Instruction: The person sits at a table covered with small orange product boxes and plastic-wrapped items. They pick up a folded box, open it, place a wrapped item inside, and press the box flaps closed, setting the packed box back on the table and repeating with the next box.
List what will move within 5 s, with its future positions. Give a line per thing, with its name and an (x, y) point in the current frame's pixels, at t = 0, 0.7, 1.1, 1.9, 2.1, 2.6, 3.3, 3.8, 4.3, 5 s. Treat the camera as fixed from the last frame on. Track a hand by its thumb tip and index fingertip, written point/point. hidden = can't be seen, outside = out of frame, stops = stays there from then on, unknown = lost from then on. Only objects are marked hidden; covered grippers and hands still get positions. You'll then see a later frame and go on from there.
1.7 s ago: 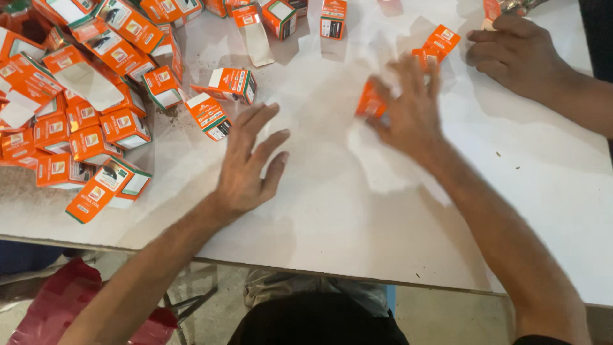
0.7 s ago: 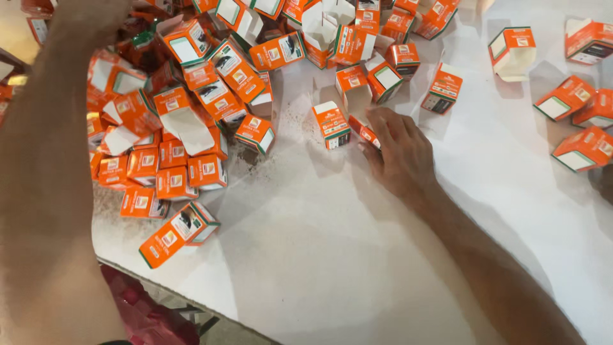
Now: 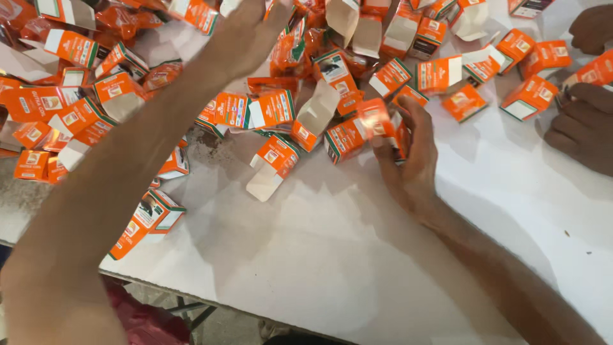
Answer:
orange product box: hidden (288, 75) (329, 194) (373, 228) (372, 230) (368, 235) (361, 232) (363, 234) (366, 240) (365, 240)
orange product box: hidden (346, 44) (386, 139) (379, 138) stops
orange plastic-wrapped item: hidden hidden (267, 82) (289, 168) (336, 262) (370, 241) (360, 232) hidden hidden hidden
left hand: (289, 19)/(275, 11) (216, 47)/outside (272, 103)/(253, 70) (291, 191)/(293, 170) (326, 250)/(338, 263) (365, 248)/(368, 241) (363, 224)/(361, 218) (369, 221)/(367, 221) (359, 261)/(373, 245) (355, 263)/(366, 253)
right hand: (379, 134)/(405, 101) (394, 37)/(354, 33) (371, 175)/(391, 140) (364, 255)/(381, 224) (368, 260)/(381, 227) (357, 261)/(378, 228) (369, 258)/(379, 226) (364, 260)/(376, 242) (365, 255)/(390, 240) (366, 262)/(382, 228)

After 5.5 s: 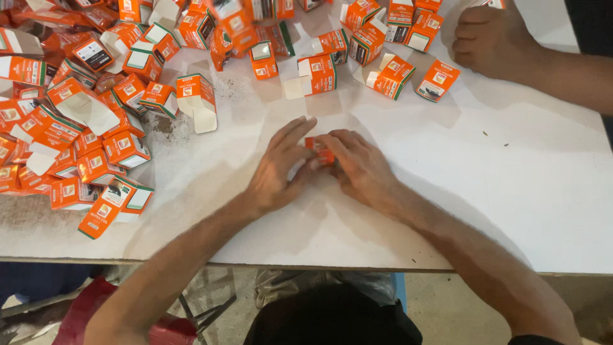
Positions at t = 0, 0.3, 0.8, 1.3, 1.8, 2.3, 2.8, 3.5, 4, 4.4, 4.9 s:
orange product box: (317, 74) (323, 75) (340, 136) (332, 145) (331, 147) (336, 146) (334, 140) (333, 141) (327, 147) stops
orange product box: (195, 97) (195, 97) (195, 97) (176, 136) (185, 141) stops
orange plastic-wrapped item: hidden hidden hidden (279, 62) (304, 94) (318, 156) (324, 130) (332, 138) (324, 147) (327, 148) hidden
left hand: (309, 163)/(314, 146) (317, 97)/(306, 59) (273, 52)/(271, 9) (284, 74)/(268, 43) (298, 101)/(297, 88) (322, 178)/(319, 181) (331, 158)/(336, 155) (329, 155)/(330, 147) (311, 139)/(313, 126) (320, 144)/(327, 122) (327, 166)/(324, 153)
right hand: (339, 165)/(324, 131) (351, 135)/(376, 84) (333, 156)/(357, 99) (325, 167)/(333, 125) (332, 173)/(337, 137) (331, 173)/(340, 145) (333, 173)/(340, 148) (334, 171)/(344, 131) (334, 172)/(334, 149) (334, 171)/(341, 154) (336, 170)/(347, 145)

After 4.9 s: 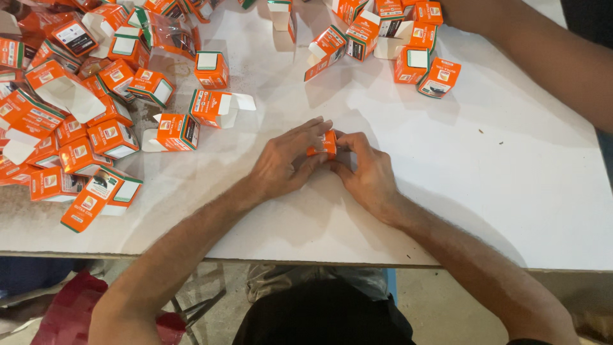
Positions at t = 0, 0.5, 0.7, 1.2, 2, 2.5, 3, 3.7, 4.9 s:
orange product box: (325, 145) (329, 147) (334, 134) (403, 84) stops
orange product box: (326, 50) (326, 50) (326, 50) (358, 111) (336, 125) (338, 135) (331, 129) (315, 131) (326, 131)
orange plastic-wrapped item: hidden hidden hidden hidden (218, 22) (332, 125) (329, 130) hidden hidden
left hand: (323, 160)/(320, 147) (317, 167)/(323, 157) (320, 157)/(321, 144) (353, 100)/(351, 83) (213, 14)/outside (325, 122)/(321, 100) (334, 141)/(326, 132) (315, 132)/(318, 119) (322, 144)/(323, 129)
right hand: (331, 164)/(343, 139) (330, 165)/(337, 131) (342, 147)/(348, 109) (357, 123)/(364, 82) (332, 147)/(342, 118) (326, 157)/(334, 122) (330, 154)/(334, 124) (331, 153)/(324, 118) (330, 150)/(339, 119)

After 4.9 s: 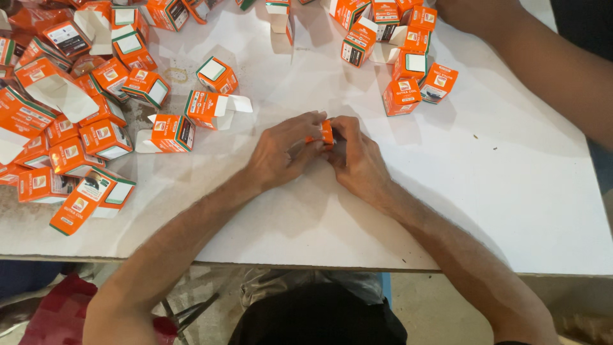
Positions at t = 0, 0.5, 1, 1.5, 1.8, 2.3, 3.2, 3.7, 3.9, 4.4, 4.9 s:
orange product box: (323, 134) (374, 93) (432, 96) stops
orange product box: (207, 109) (211, 106) (328, 125) (323, 125) (323, 134) (324, 140) (315, 138) (317, 141) (316, 143) (322, 152) (318, 149)
orange plastic-wrapped item: hidden hidden hidden hidden (288, 56) (321, 141) (313, 136) hidden hidden hidden hidden
left hand: (319, 147)/(319, 132) (280, 140)/(275, 113) (322, 121)/(307, 116) unknown
right hand: (326, 154)/(335, 123) (366, 113)/(378, 76) (316, 156)/(327, 105) (318, 146)/(327, 111) (323, 157)/(330, 124) (321, 160)/(323, 129) (322, 160)/(320, 127) (321, 160)/(334, 131) (320, 161)/(334, 130) (320, 164)/(317, 123) (316, 163)/(318, 114)

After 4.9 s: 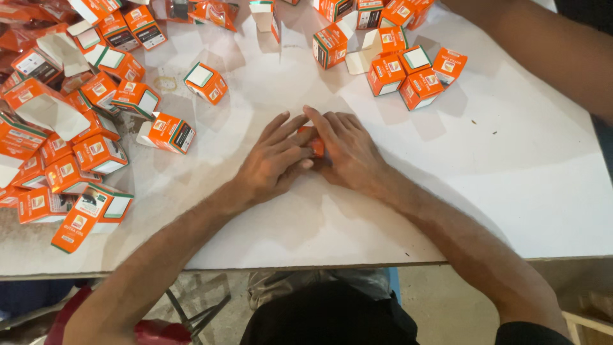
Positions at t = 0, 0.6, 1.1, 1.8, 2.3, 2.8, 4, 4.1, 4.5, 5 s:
orange product box: (316, 146) (421, 58) stops
orange product box: (329, 46) (365, 81) (334, 110) (331, 114) (330, 118) (337, 127) (321, 118) (322, 118) stops
orange product box: (171, 133) (171, 133) (171, 133) (171, 133) (171, 133) (171, 133) (171, 133) (171, 133) (221, 103) hidden
left hand: (309, 157)/(309, 144) (345, 67)/(343, 56) (262, 32)/(257, 24) (252, 35)/(232, 9) outside unknown
right hand: (315, 161)/(313, 111) (349, 95)/(368, 58) (325, 130)/(336, 99) (325, 134)/(334, 103) (332, 135)/(333, 105) (340, 149)/(341, 117) (315, 139)/(322, 103) (316, 139)/(322, 103) (318, 138)/(325, 105) (322, 136)/(328, 105)

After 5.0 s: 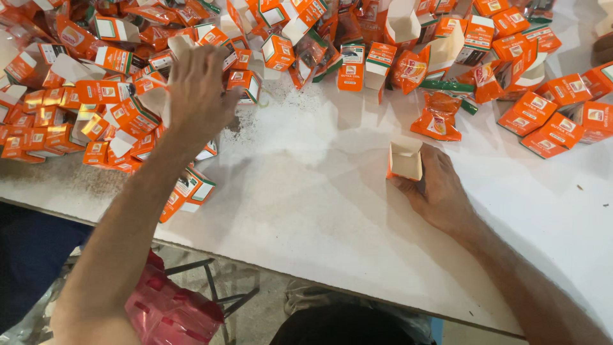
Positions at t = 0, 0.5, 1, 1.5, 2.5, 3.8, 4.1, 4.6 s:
orange product box: (404, 162) (406, 163) (385, 209) (375, 287) (404, 151) (387, 153) stops
orange product box: (278, 52) (283, 53) (337, 158) (581, 150) (586, 143) stops
orange plastic-wrapped item: (439, 113) (439, 113) (439, 113) (439, 113) (369, 148) (385, 152) hidden hidden
left hand: (244, 97)/(227, 56) (280, 71)/(278, 27) (342, 163)/(332, 142) (587, 172)/(601, 126) (374, 154)/(369, 139) (376, 140)/(383, 145) (390, 147)/(394, 138) (386, 168)/(391, 156)
right hand: (394, 180)/(407, 150) (396, 180)/(409, 149) (372, 222)/(384, 187) (367, 287)/(377, 272) (398, 181)/(409, 152) (391, 176)/(395, 141) (393, 175)/(403, 145) (391, 174)/(412, 145)

